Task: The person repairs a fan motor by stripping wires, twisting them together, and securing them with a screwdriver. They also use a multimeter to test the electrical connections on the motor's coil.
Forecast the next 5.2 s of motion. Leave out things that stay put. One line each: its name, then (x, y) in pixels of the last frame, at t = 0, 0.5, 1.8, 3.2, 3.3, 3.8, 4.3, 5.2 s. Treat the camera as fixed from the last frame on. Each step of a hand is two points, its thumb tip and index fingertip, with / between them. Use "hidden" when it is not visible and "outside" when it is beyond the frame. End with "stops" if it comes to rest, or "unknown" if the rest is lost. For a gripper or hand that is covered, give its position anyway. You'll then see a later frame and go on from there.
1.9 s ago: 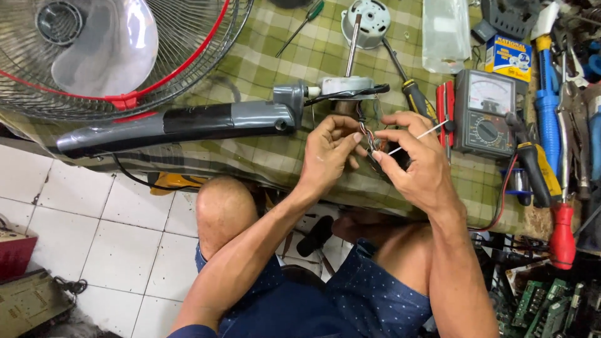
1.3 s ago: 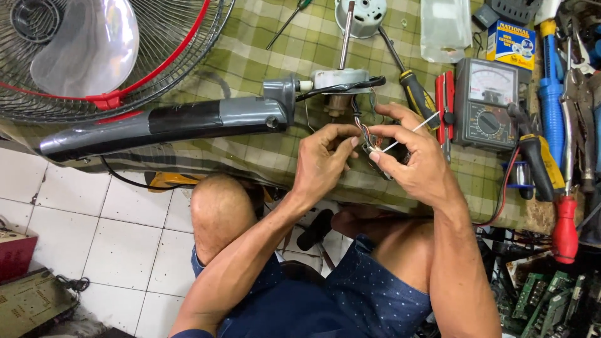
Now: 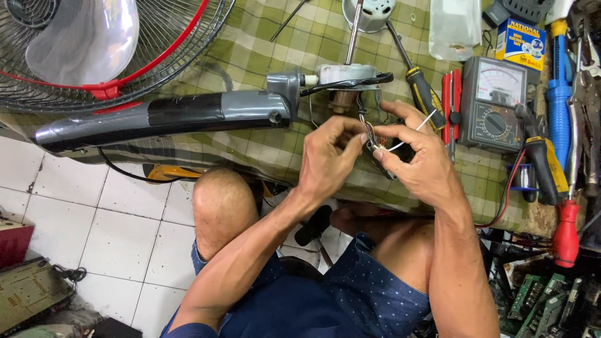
left hand: (361, 135)/(364, 129) (358, 135)/(357, 123) (364, 131)/(351, 121) (362, 142)/(367, 136) stops
right hand: (376, 154)/(372, 132) (376, 151)/(379, 123) (382, 138)/(386, 135) (378, 135)/(393, 130) (378, 135)/(393, 129) (378, 135)/(393, 126) (382, 134)/(393, 120) (383, 136)/(392, 115)

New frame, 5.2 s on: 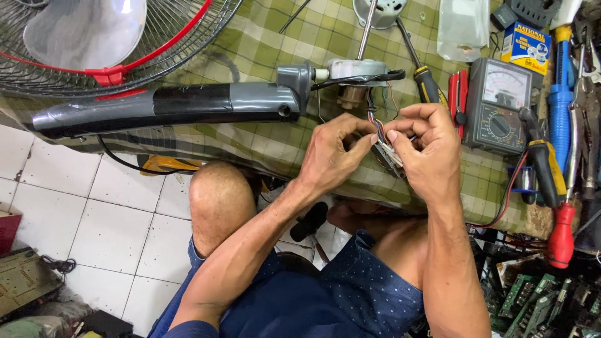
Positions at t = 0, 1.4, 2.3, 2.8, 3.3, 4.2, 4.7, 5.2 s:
copper-wound motor stator with lead wires and white cable tie: (401, 150) (410, 145) (411, 145) (409, 145) (407, 144) (406, 145) (409, 147) (413, 149)
right hand: (393, 133)/(403, 112) (402, 165)/(409, 154) (403, 166)/(408, 155) (402, 159)/(404, 157) (410, 158)/(408, 162) (412, 161)/(411, 162) (412, 160)/(410, 162) (471, 137)/(470, 126)

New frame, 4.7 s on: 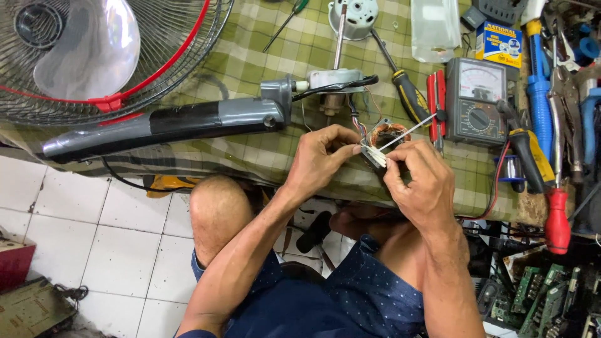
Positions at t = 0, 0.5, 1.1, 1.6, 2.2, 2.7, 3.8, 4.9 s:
left hand: (356, 148)/(361, 138) (358, 143)/(363, 133) (363, 144)/(365, 132) (358, 143)/(360, 127) (355, 136)/(367, 120) (370, 122)/(374, 118) (370, 125)/(373, 114) (363, 124)/(364, 130)
right hand: (393, 157)/(390, 159) (447, 131)/(444, 121) (451, 124)/(443, 109) (423, 147)/(423, 139) (382, 161)/(388, 155) (376, 167)/(410, 118) (378, 156)/(401, 131) (379, 154)/(385, 147)

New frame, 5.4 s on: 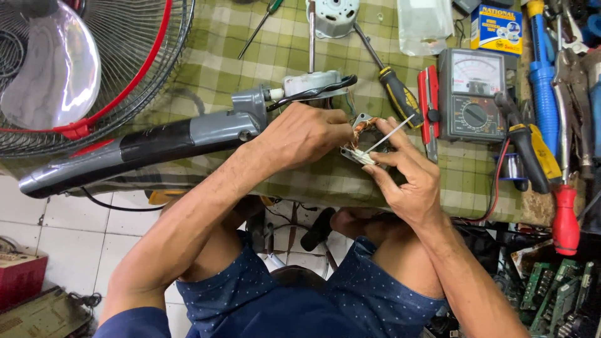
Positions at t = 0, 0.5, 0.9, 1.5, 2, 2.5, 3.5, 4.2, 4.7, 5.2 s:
left hand: (350, 133)/(342, 140) (338, 153)/(356, 142) (354, 148)/(356, 146) (349, 145)/(351, 145) (351, 144)/(350, 145) (353, 146)/(348, 149) (354, 151)/(349, 153) (356, 151)/(345, 153) (358, 153)/(347, 154) (359, 155)/(352, 158)
right hand: (363, 164)/(370, 154) (361, 165)/(373, 151) (362, 164)/(372, 156) (371, 163)/(375, 161) (375, 161)/(377, 163) (382, 160)/(387, 169) (379, 172)/(386, 163) (384, 169)/(392, 170) (382, 168)/(385, 166) (381, 164)/(386, 169)

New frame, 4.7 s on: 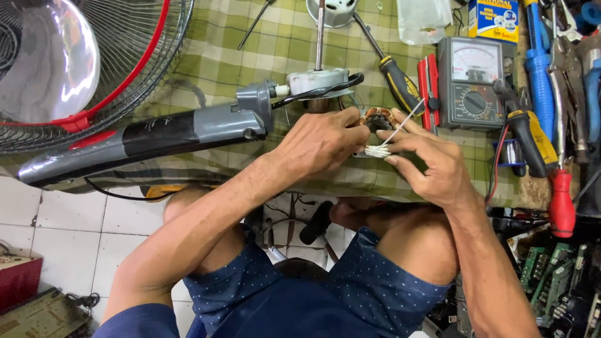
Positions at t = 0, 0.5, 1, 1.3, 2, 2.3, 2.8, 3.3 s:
left hand: (362, 143)/(351, 145) (364, 145)/(357, 148) (360, 144)/(359, 147) (357, 143)/(357, 149) (356, 144)/(360, 149) stops
right hand: (386, 157)/(389, 156) (386, 154)/(390, 159) (377, 153)/(375, 153) (381, 156)/(377, 150) (386, 153)/(386, 153) (386, 154)/(386, 153) (388, 158)/(389, 147) (383, 156)/(381, 147)

